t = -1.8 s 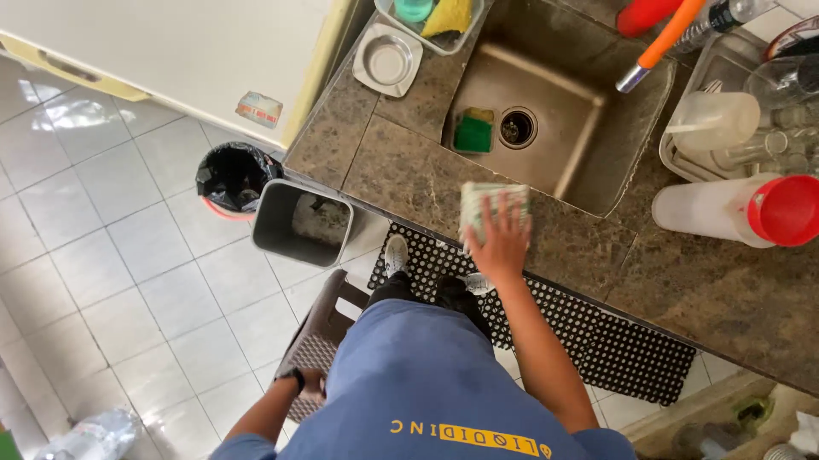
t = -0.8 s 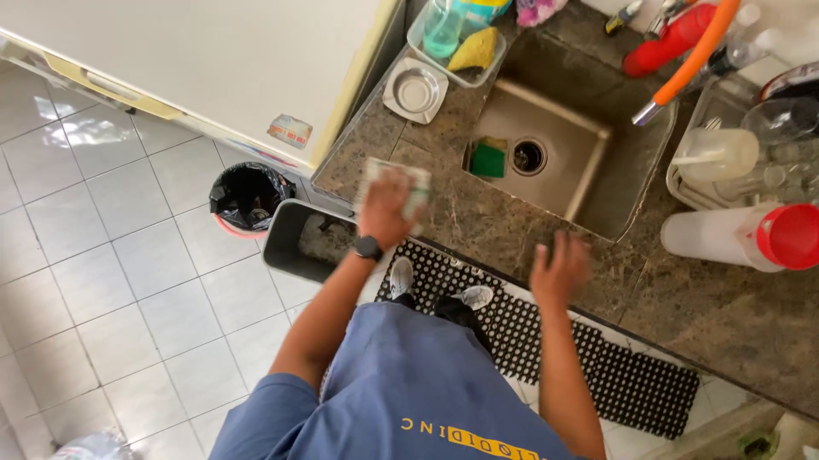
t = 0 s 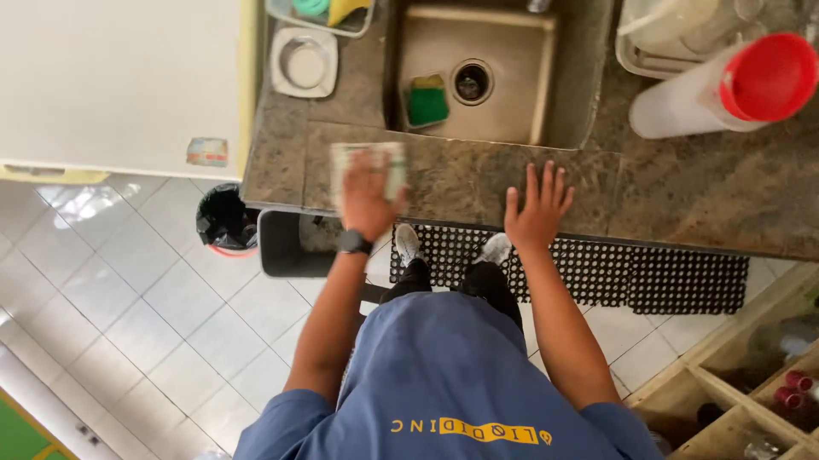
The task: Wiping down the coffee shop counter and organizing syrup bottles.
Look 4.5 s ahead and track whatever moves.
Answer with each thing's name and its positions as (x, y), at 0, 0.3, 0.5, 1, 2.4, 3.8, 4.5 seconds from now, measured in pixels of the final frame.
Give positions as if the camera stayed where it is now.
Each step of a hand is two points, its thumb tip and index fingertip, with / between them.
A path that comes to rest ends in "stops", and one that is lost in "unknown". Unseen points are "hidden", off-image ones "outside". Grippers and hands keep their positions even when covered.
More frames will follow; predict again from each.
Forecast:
green and white checked cloth: (369, 175) (361, 171) (452, 188) (550, 221) (705, 197) outside outside
left hand: (406, 184)/(391, 150) (402, 174)/(371, 143) (492, 197)/(474, 161) (576, 243)/(580, 204) (597, 228)/(600, 194) (675, 222)/(673, 201) (728, 222)/(721, 191)
right hand: (509, 190)/(528, 165) (519, 204)/(528, 182) (560, 230)/(571, 208) (706, 255)/(725, 235) (663, 197)/(696, 181) outside outside

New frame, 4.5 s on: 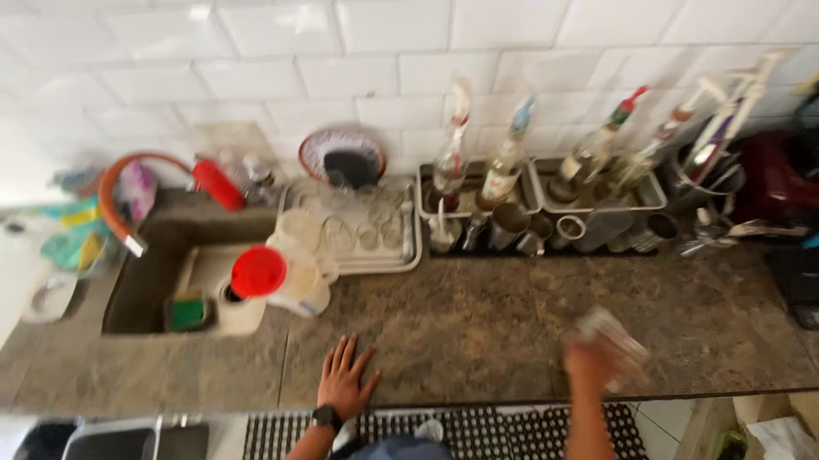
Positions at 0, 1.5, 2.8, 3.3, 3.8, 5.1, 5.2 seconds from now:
green and white checked cloth: (608, 345) (569, 387) (561, 334) (578, 330) (577, 330) (641, 311) (642, 310)
dark syrup bottle with plastic-wrapped pump: (449, 166) (449, 166) (449, 166) (426, 163) (438, 160) stops
syrup bottle with blue spout: (503, 170) (503, 170) (503, 170) (503, 170) (503, 170) (484, 168) (478, 167)
left hand: (378, 375)/(370, 348) (358, 383)/(350, 352) (449, 213)/(425, 186) (430, 178)/(417, 141) (455, 165)/(423, 141) (494, 179)/(467, 157) (488, 182)/(464, 162)
right hand: (581, 337)/(587, 353) (546, 383)/(561, 368) (541, 353)/(550, 330) (554, 350)/(562, 316) (551, 339)/(565, 312) (608, 313)/(629, 294) (610, 313)/(632, 294)

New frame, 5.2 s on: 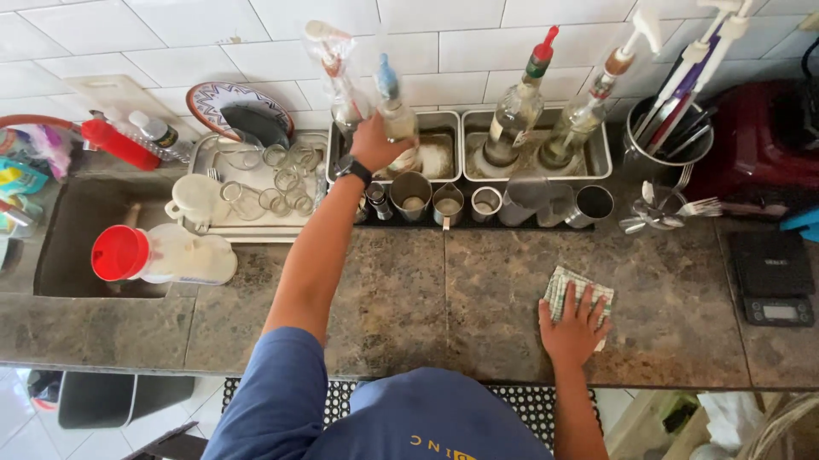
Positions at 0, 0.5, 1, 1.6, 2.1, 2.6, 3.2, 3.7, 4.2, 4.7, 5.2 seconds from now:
green and white checked cloth: (577, 302) (583, 298) (582, 297) (583, 297) (585, 298) (585, 295) (586, 297) (585, 298) (593, 298) stops
syrup bottle with blue spout: (398, 128) (392, 126) (396, 121) (441, 121) (467, 118) stops
syrup bottle with red spout: (513, 119) (513, 119) (513, 119) (513, 119) (513, 119) (515, 109) (536, 119) stops
syrup bottle with white pump: (576, 125) (576, 125) (576, 125) (576, 125) (576, 125) (576, 125) (576, 125) (576, 125) (576, 125) (576, 125) (590, 106)
left hand: (414, 144)/(388, 119) (408, 149)/(369, 108) (410, 142)/(369, 107) (446, 141)/(422, 105) (419, 174)/(408, 172) (527, 128)/(510, 69) (551, 136)/(527, 85) (581, 203)/(562, 192) outside/(760, 455) (602, 10)/outside (644, 4)/outside
right hand: (540, 301)/(571, 280) (546, 300)/(577, 279) (545, 298)/(576, 278) (547, 298)/(576, 278) (546, 297)/(578, 278) (549, 291)/(579, 273) (550, 294)/(578, 275) (549, 295)/(577, 276) (558, 292)/(578, 282) (558, 291)/(587, 270) (553, 291)/(585, 270)

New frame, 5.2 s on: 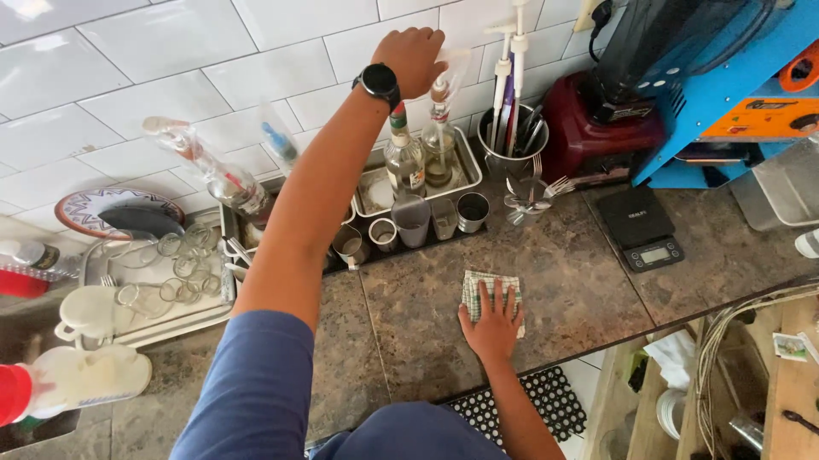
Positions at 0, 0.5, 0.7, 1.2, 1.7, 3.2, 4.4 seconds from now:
green and white checked cloth: (493, 300) (492, 304) (492, 302) (492, 303) (490, 303) (377, 373) (502, 351)
left hand: (439, 62)/(430, 45) (445, 61)/(421, 54) (445, 61)/(421, 63) (447, 68)/(417, 65) (442, 297)/(433, 295) (339, 399)/(329, 375) (349, 399)/(336, 373)
right hand: (460, 308)/(482, 281) (460, 310)/(481, 283) (460, 310)/(481, 283) (460, 310)/(482, 282) (461, 312)/(479, 284) (354, 383)/(367, 355) (476, 363)/(500, 332)

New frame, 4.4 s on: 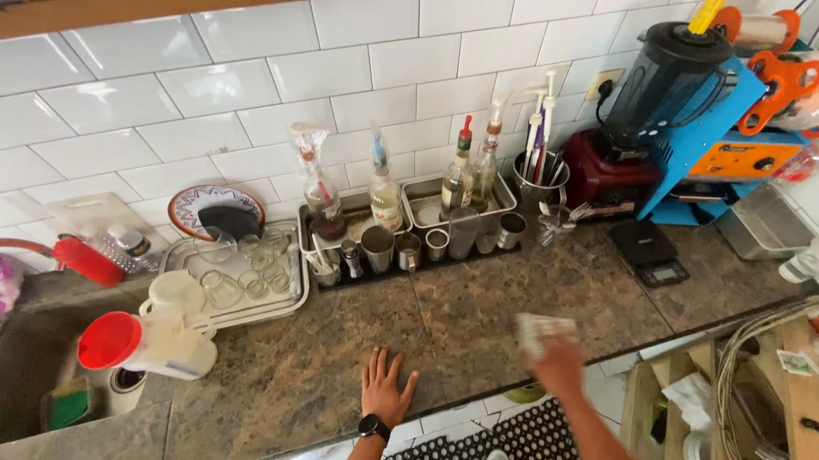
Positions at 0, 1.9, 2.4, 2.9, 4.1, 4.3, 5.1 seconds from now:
green and white checked cloth: (546, 339) (479, 317) (578, 307) (469, 355) (546, 310) (501, 318) (507, 303)
left hand: (416, 374)/(401, 355) (412, 371)/(402, 355) (408, 367)/(399, 353) (403, 371)/(395, 357) (417, 366)/(400, 352) (442, 341)/(429, 335) (463, 177)/(443, 154)
right hand: (524, 351)/(543, 323) (463, 324)/(465, 309) (546, 305)/(572, 293) (455, 381)/(458, 347) (519, 318)/(530, 294) (490, 338)/(488, 309) (504, 315)/(498, 297)

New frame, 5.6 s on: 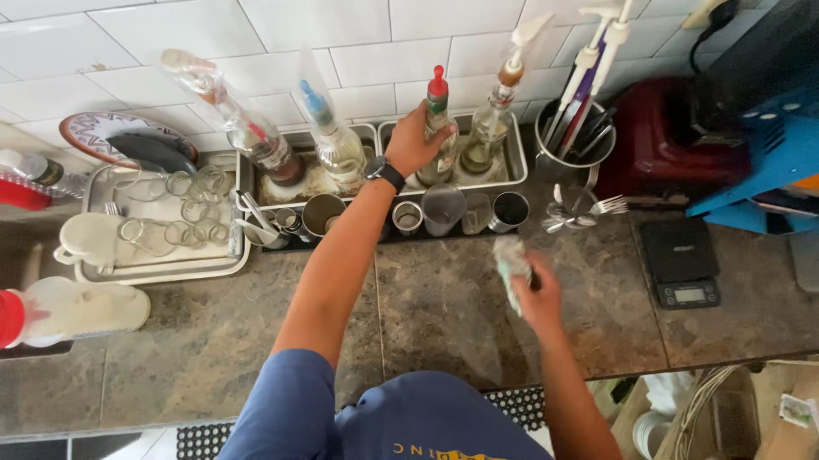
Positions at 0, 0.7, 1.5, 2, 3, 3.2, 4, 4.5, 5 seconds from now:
green and white checked cloth: (512, 270) (447, 130) (443, 116) (443, 122) (442, 110) (441, 112) (443, 121) (437, 129) (436, 134)
syrup bottle with red spout: (436, 143) (426, 135) (424, 134) (425, 136) (420, 128) (420, 130) stops
left hand: (453, 125)/(436, 103) (434, 119)/(415, 96) (432, 112)/(419, 87) (434, 112)/(414, 82) (434, 110)/(408, 92) (435, 113)/(408, 94) (433, 121)/(414, 102) (428, 119)/(411, 92) (428, 115)/(410, 81)
right hand: (516, 272)/(520, 253) (444, 109)/(438, 101) (439, 105)/(439, 95) (440, 95)/(440, 92) (440, 91)/(453, 87) (440, 90)/(452, 86) (442, 94)/(451, 93) (428, 88)/(438, 88) (432, 96)/(442, 92)

